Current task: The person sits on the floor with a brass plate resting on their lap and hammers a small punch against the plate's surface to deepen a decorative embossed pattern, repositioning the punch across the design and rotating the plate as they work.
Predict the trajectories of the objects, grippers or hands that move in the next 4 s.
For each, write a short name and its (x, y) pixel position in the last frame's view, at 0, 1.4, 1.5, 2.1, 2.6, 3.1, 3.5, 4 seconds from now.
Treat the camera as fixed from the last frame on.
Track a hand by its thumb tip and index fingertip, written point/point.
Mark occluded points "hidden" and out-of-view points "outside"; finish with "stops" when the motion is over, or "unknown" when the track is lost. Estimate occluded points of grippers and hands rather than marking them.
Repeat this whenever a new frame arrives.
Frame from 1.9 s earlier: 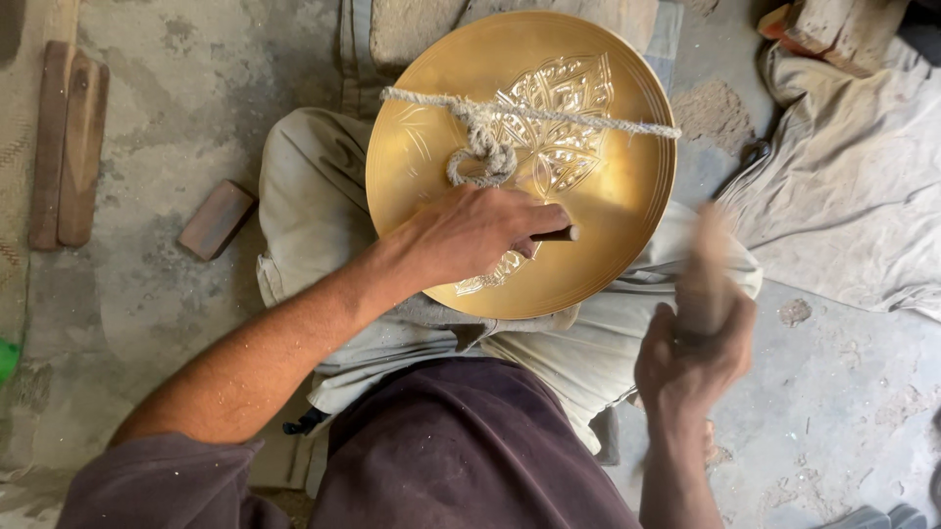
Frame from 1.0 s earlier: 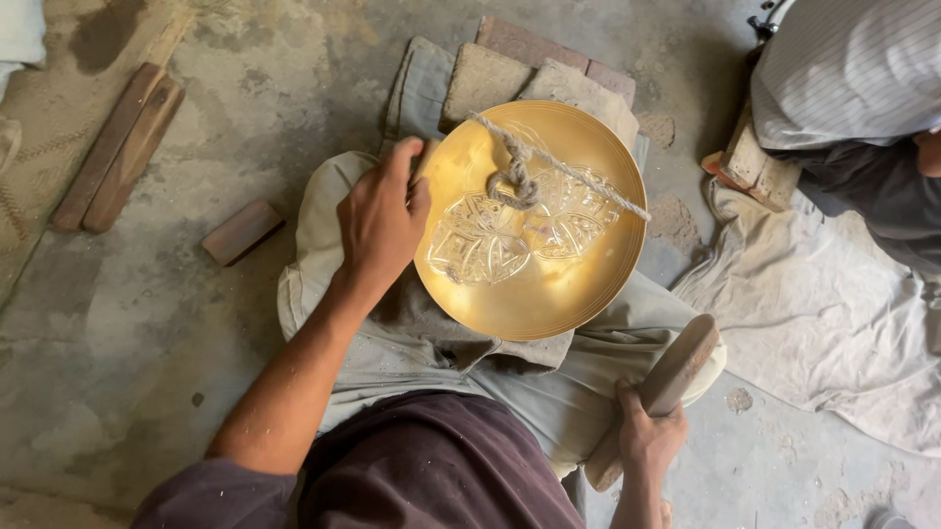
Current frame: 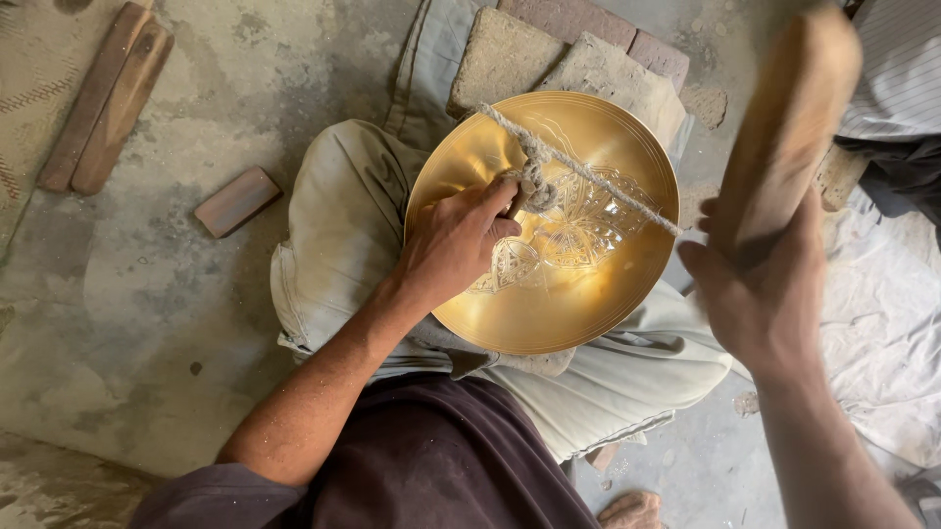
small metal punch: (513, 203) (479, 219) (478, 214) (473, 227) (475, 224) (469, 226) (486, 210) (496, 219)
wooden mallet stick: (767, 169) (661, 197) (649, 189) (655, 200) (650, 195) (648, 196) (672, 189) (715, 191)
left hand: (514, 223)/(515, 187) (501, 228)/(480, 224) (501, 228)/(480, 224) (498, 232)/(481, 220) (497, 235)/(477, 225) (496, 232)/(476, 218) (501, 229)/(489, 208) (504, 239)/(494, 209)
right hand: (698, 246)/(754, 176) (659, 165)/(635, 150) (667, 172)/(638, 154) (671, 177)/(639, 160) (664, 185)/(644, 140) (666, 193)/(641, 161) (701, 227)/(703, 180) (667, 240)/(711, 189)

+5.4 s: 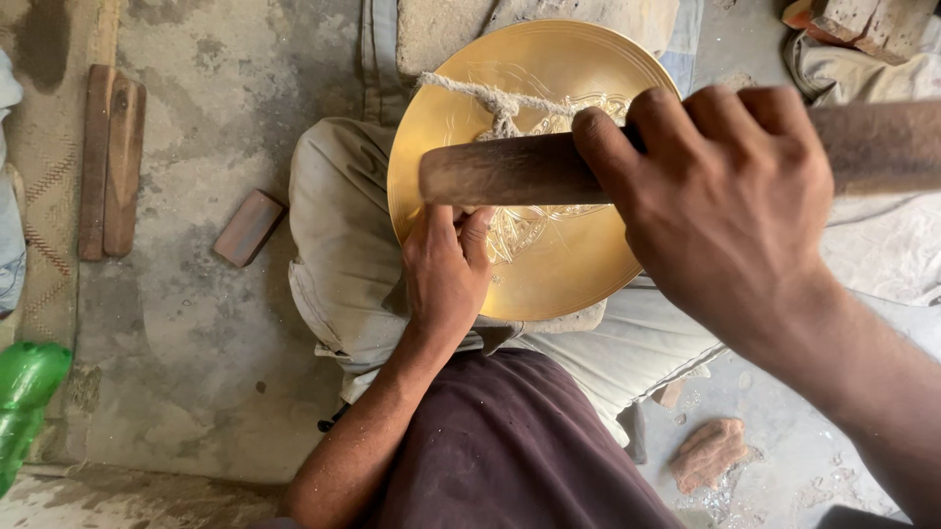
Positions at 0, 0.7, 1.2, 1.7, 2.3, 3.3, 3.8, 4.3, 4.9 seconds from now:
small metal punch: (460, 215) (496, 194) (562, 229) (547, 193) (473, 190) (464, 214) (453, 209) (467, 221) (463, 223)
wooden mallet stick: (684, 159) (703, 209) (655, 292) (684, 256) (701, 122) (641, 122) (563, 116) (623, 120) (554, 146)
left hand: (490, 209)/(468, 209) (507, 215)/(495, 190) (536, 211)/(570, 214) (517, 204)/(543, 186) (496, 201)/(474, 187) (494, 207)/(468, 211) (487, 211)/(461, 204) (492, 210)/(470, 216) (488, 217)/(463, 208)
right hand: (613, 148)/(607, 120) (695, 190)/(673, 157) (654, 319)/(681, 282) (688, 285)/(705, 233) (721, 120)/(706, 70) (596, 115)/(576, 101) (598, 119)/(579, 57) (593, 91)/(560, 88) (595, 127)/(554, 79)

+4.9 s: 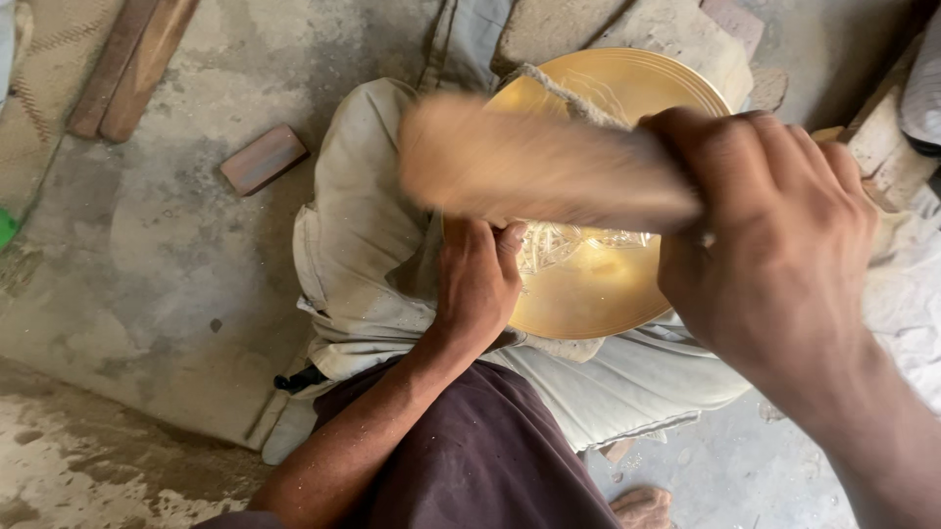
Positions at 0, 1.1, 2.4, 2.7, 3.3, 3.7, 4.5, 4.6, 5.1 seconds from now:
small metal punch: (497, 226) hidden (311, 197) (293, 198) (516, 211) (570, 277) (534, 235) (520, 231) (546, 245)
wooden mallet stick: (640, 179) (712, 190) (778, 286) (664, 402) (651, 400) (677, 425) (643, 298) (656, 305) (645, 266)
left hand: (522, 229)/(501, 212) (523, 229)/(502, 217) (369, 214)/(335, 196) (340, 222)/(310, 206) (517, 248)/(528, 215) (552, 283)/(585, 268) (545, 249)/(540, 231) (543, 245)/(536, 231) (543, 243)/(532, 228)
right hand: (684, 175)/(667, 119) (655, 170)/(661, 156) (693, 300)/(728, 302) (633, 383)/(638, 389) (622, 384)/(635, 392) (609, 406)/(648, 418) (646, 296)/(666, 278) (646, 297)/(670, 256) (657, 276)/(667, 236)

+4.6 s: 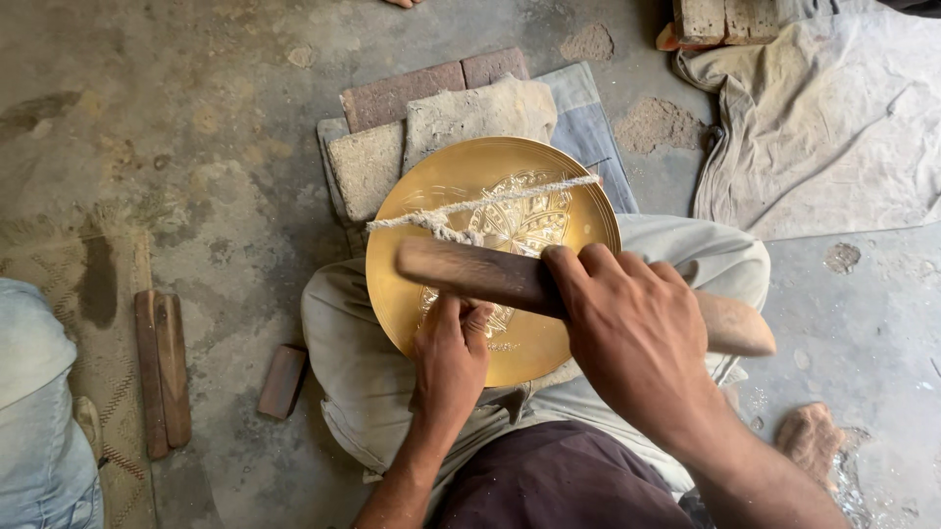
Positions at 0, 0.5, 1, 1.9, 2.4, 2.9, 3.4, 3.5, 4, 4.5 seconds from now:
small metal punch: (466, 307) (495, 300) (523, 294) (446, 304) hidden hidden hidden hidden hidden hidden
wooden mallet stick: (585, 294) (551, 277) (626, 329) (550, 229) (553, 258) (525, 268) (554, 244) (577, 220) (597, 221) (522, 257)
left hand: (490, 304)/(478, 298) (488, 303)/(476, 297) (505, 302)/(528, 287) (477, 302)/(460, 306) (480, 320)/(470, 325) (488, 330)/(479, 329) (488, 318)/(478, 328) (485, 319)/(472, 323) (484, 315)/(470, 319) (489, 321)/(476, 323)
right hand: (576, 292)/(565, 254) (567, 275)/(546, 246) (613, 359)/(642, 325) (552, 268)/(568, 206) (545, 247)/(516, 227) (552, 255)/(498, 228) (540, 232)/(521, 220) (520, 234)/(502, 219) (538, 237)/(531, 219) (557, 232)/(523, 214)

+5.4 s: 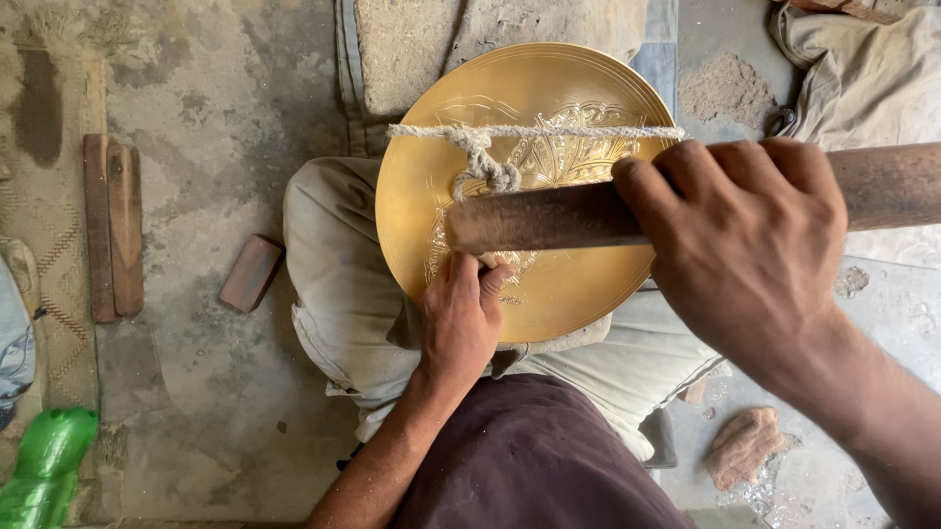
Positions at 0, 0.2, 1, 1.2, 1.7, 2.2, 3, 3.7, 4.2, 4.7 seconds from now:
small metal punch: (487, 262) (492, 256) (557, 257) (498, 226) (511, 235) (491, 237) (455, 254) (470, 248) (468, 249) (490, 242)
wooden mallet stick: (691, 203) (699, 219) (708, 293) (737, 234) (690, 199) (672, 205) (637, 197) (636, 173) (599, 173) (668, 188)
left hand: (510, 263)/(486, 258) (515, 264)/(495, 253) (534, 260)/(556, 249) (514, 252)/(504, 229) (505, 254)/(505, 236) (500, 257)/(490, 237) (485, 255)/(459, 246) (494, 244)/(471, 244) (497, 249)/(474, 252) (512, 254)/(490, 241)
right hand: (658, 185)/(642, 171) (688, 209)/(665, 188) (718, 289)/(732, 268) (693, 287)/(732, 255) (673, 229)/(700, 171) (664, 192)/(641, 171) (676, 168)/(640, 133) (643, 157)/(618, 126) (640, 163)/(594, 129) (699, 178)/(658, 151)

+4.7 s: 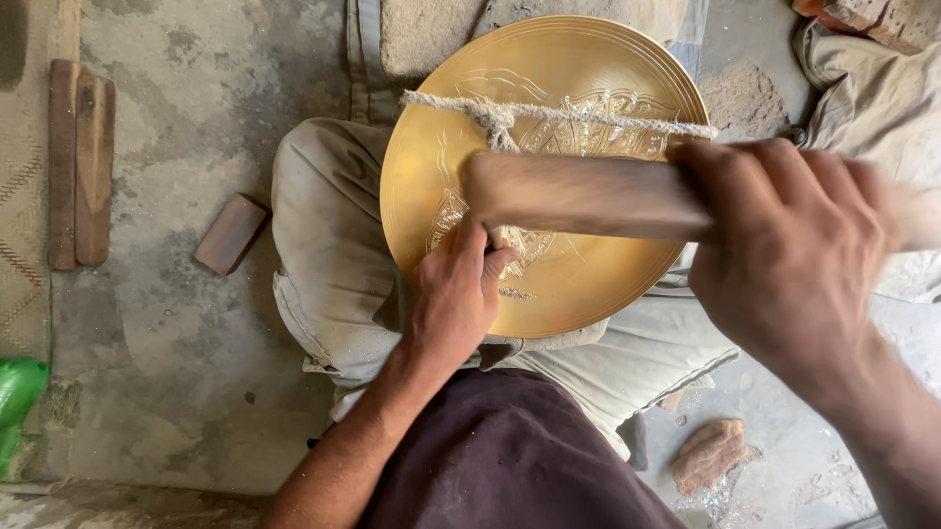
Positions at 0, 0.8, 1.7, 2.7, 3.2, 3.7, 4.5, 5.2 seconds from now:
small metal punch: (494, 237) (498, 217) (477, 257) (522, 231) (512, 238) stops
wooden mallet stick: (698, 203) (719, 203) (687, 236) (737, 257) (720, 269) (719, 253) (747, 206) (737, 200)
left hand: (516, 252)/(494, 235) (516, 238)/(496, 213) (501, 258)/(477, 238) (527, 258)/(524, 224) (522, 262)/(508, 238) (520, 258)/(508, 232) stops
right hand: (733, 196)/(694, 161) (732, 227)/(749, 159) (697, 216)/(645, 198) (752, 278)/(748, 214) (706, 249)/(689, 215) (715, 241)/(705, 209) (684, 274)/(742, 212) (693, 268)/(730, 216)

